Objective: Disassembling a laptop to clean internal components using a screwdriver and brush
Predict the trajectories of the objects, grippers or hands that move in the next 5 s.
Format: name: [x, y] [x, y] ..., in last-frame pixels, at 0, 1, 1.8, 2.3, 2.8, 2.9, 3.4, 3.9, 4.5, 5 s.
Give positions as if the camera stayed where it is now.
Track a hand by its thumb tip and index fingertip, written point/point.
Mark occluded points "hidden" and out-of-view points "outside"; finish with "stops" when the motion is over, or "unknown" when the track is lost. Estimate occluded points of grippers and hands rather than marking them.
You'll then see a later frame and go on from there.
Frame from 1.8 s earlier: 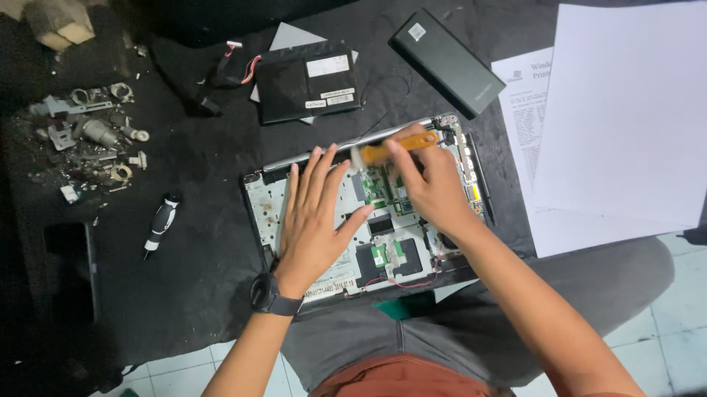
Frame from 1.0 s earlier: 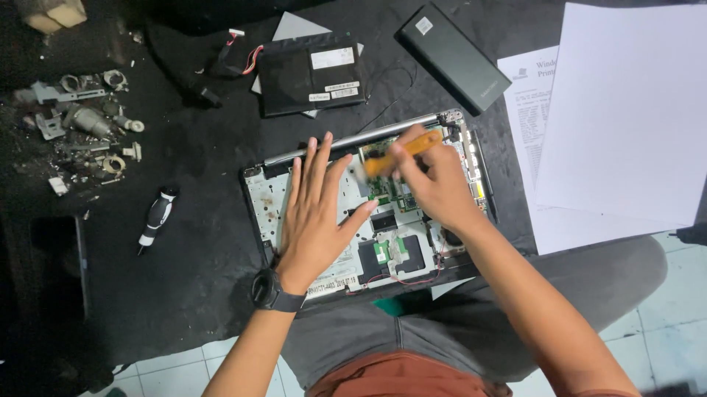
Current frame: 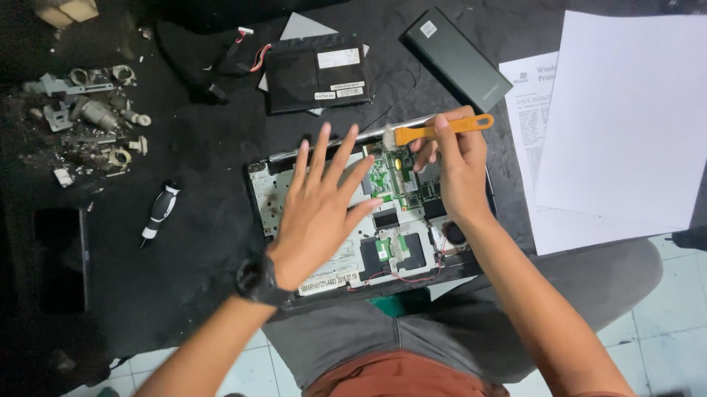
orange-handled brush: [437, 129] [408, 141] [407, 151] [436, 129] [437, 130] [430, 134] [411, 148] [426, 138] [425, 137] [393, 168]
left hand: [380, 201]/[371, 160] [374, 198]/[355, 152] [378, 198]/[361, 154] [375, 203]/[369, 159] [373, 195]/[370, 154] [365, 197]/[371, 155] [367, 208]/[353, 152] [367, 207]/[367, 161] [368, 215]/[370, 156] [380, 231]/[350, 172]
right hand: [443, 118]/[428, 125] [401, 139]/[391, 145] [408, 136]/[397, 145] [443, 116]/[428, 124] [441, 118]/[429, 125] [431, 123]/[420, 129] [410, 135]/[399, 142] [425, 126]/[412, 135] [424, 125]/[411, 135] [383, 156]/[378, 165]

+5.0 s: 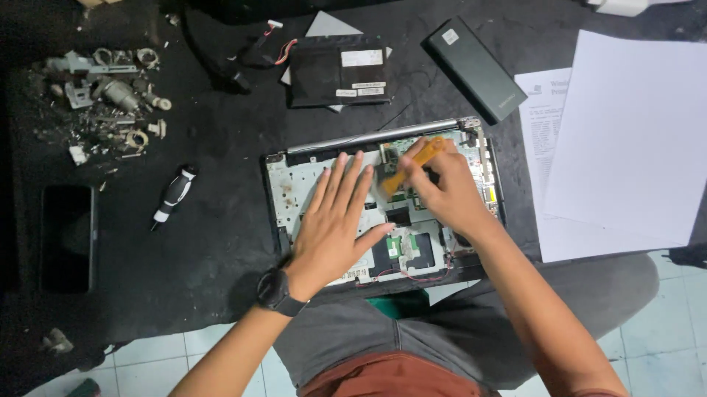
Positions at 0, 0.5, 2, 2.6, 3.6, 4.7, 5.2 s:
orange-handled brush: [413, 165] [418, 184] [467, 196] [460, 199] [445, 168] [477, 167] [537, 146]
right hand: [404, 153]/[398, 162] [424, 182]/[416, 183] [458, 201]/[455, 209] [458, 197]/[452, 198] [441, 175]/[436, 176] [478, 173]/[480, 173] [508, 155]/[500, 190]

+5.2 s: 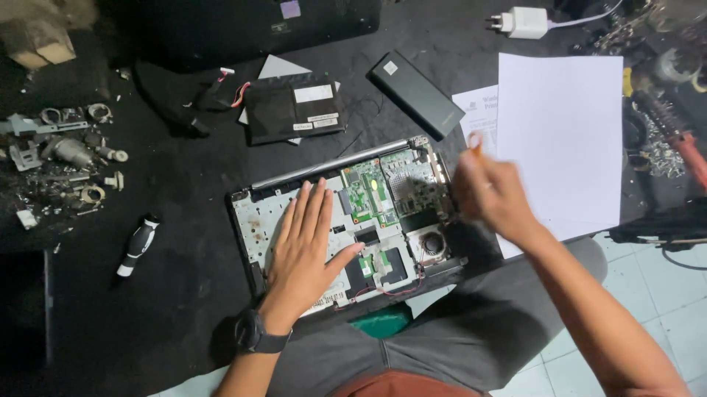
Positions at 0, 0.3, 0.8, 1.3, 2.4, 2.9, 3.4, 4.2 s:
orange-handled brush: [475, 157] [489, 145] [484, 151] [486, 157] stops
thin black screwdriver: [445, 179] [445, 179] [445, 179] [457, 172] [413, 133] [401, 146] [404, 146] [399, 149]
right hand: [452, 167]/[451, 199] [483, 161]/[492, 150] [457, 195]/[465, 172] [473, 190]/[474, 189] [405, 155]/[439, 117] [394, 163]/[422, 132] [395, 165]/[421, 136] [395, 163]/[418, 140]

